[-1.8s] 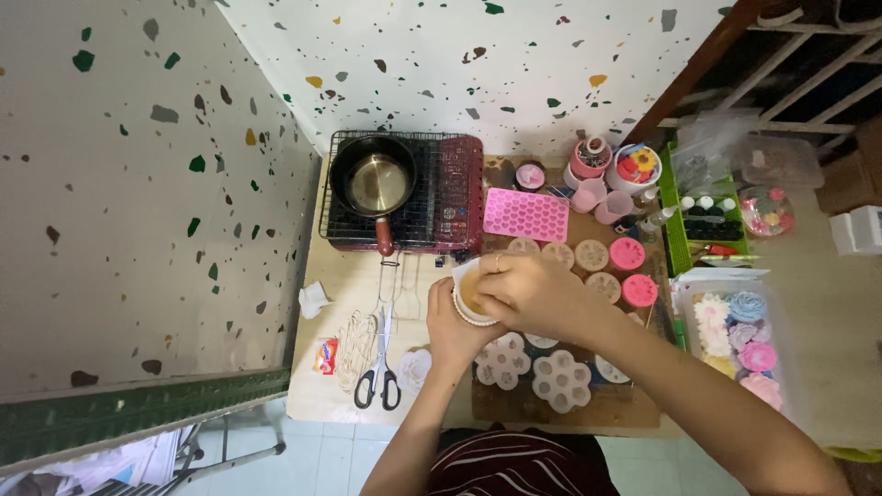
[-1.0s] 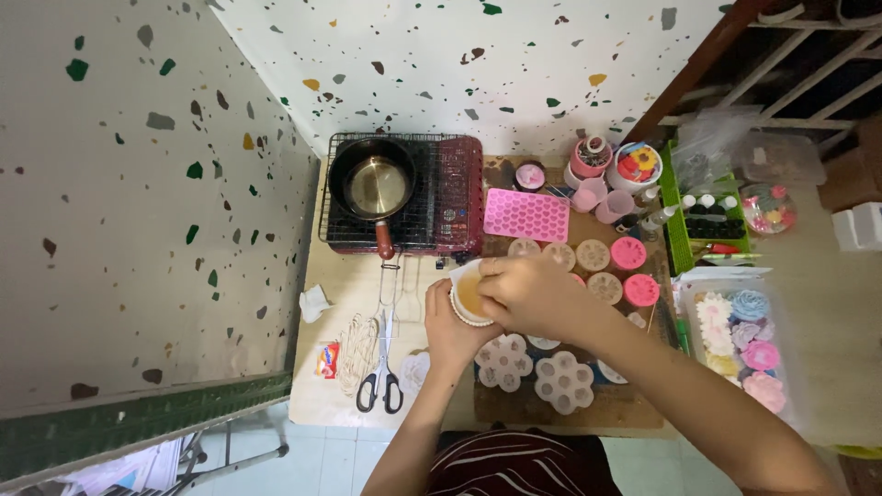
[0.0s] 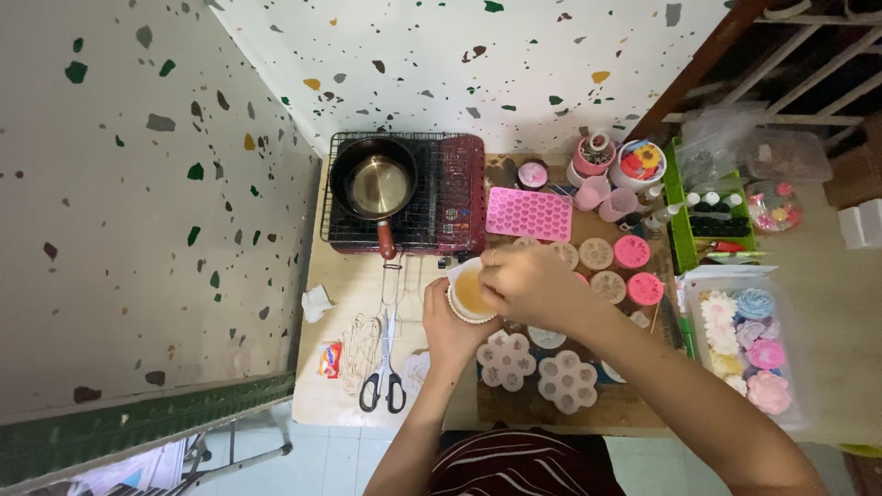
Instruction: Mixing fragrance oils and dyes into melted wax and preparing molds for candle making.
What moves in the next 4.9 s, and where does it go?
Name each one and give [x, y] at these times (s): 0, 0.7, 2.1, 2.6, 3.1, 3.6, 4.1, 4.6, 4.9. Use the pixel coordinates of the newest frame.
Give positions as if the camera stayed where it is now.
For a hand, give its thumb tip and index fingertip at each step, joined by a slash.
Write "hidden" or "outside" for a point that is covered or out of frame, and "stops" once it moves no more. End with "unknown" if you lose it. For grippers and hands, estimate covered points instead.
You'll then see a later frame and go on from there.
white cup of yellow wax: [473, 291] [466, 291] [456, 298] stops
small metal stirring spoon: hidden [476, 275] hidden hidden hidden hidden hidden [456, 279] [456, 279]
left hand: [501, 315]/[455, 279] [484, 311]/[448, 285] [470, 340]/[442, 328] [477, 349]/[453, 327] [482, 357]/[473, 333] [475, 352]/[481, 346] [461, 348]/[460, 364] [488, 343]/[482, 339] [501, 339]/[495, 333]
right hand: [485, 286]/[491, 280] [492, 286]/[493, 279] [454, 313]/[456, 310] [462, 307]/[468, 307] [459, 299]/[464, 299] [462, 293]/[465, 292] [463, 295]/[466, 291] [616, 237]/[617, 237] [632, 215]/[643, 205]

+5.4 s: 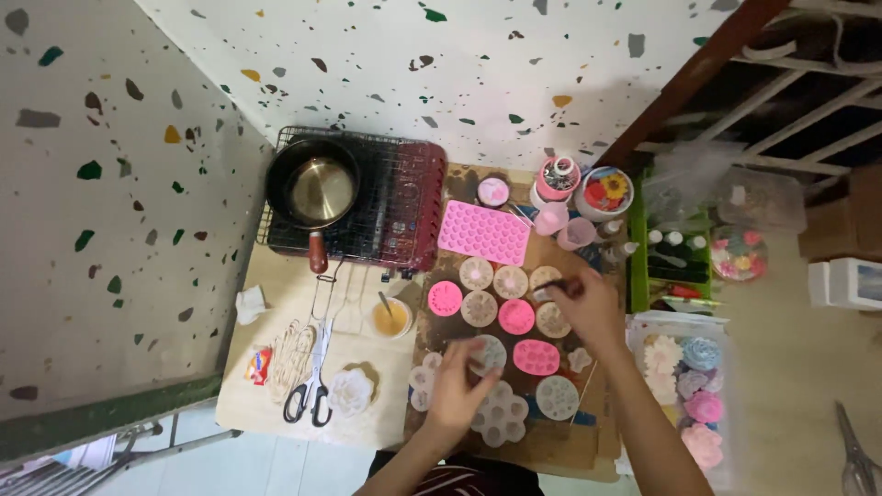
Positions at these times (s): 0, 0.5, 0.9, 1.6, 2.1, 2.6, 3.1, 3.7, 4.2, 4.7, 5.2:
small dark bottle with white label: [549, 292] [573, 364] [638, 333] [623, 350] [692, 274] [736, 295] [670, 305] [539, 350] [542, 345] [496, 322] [506, 322]
black bottle cap: [572, 287] [606, 359] [711, 373] [692, 399] [801, 342] [853, 371] [766, 354] [568, 378] [621, 341] [606, 374] [596, 394]
left hand: [498, 371]/[482, 342] [578, 417]/[570, 366] [592, 356]/[627, 325] [584, 372]/[630, 330] [656, 335]/[663, 295] [722, 379]/[691, 340] [668, 430]/[668, 349] [513, 339]/[538, 336] [525, 335]/[533, 356] [496, 306]/[520, 330] [495, 309]/[511, 322]
right hand: [553, 286]/[568, 280] [611, 344]/[632, 367] [761, 401]/[739, 359] [723, 425]/[738, 399] [876, 387]/[848, 332] outside [842, 387]/[836, 347] [571, 407]/[555, 360] [611, 372]/[614, 344] [636, 329]/[650, 327] [745, 297]/[745, 289]

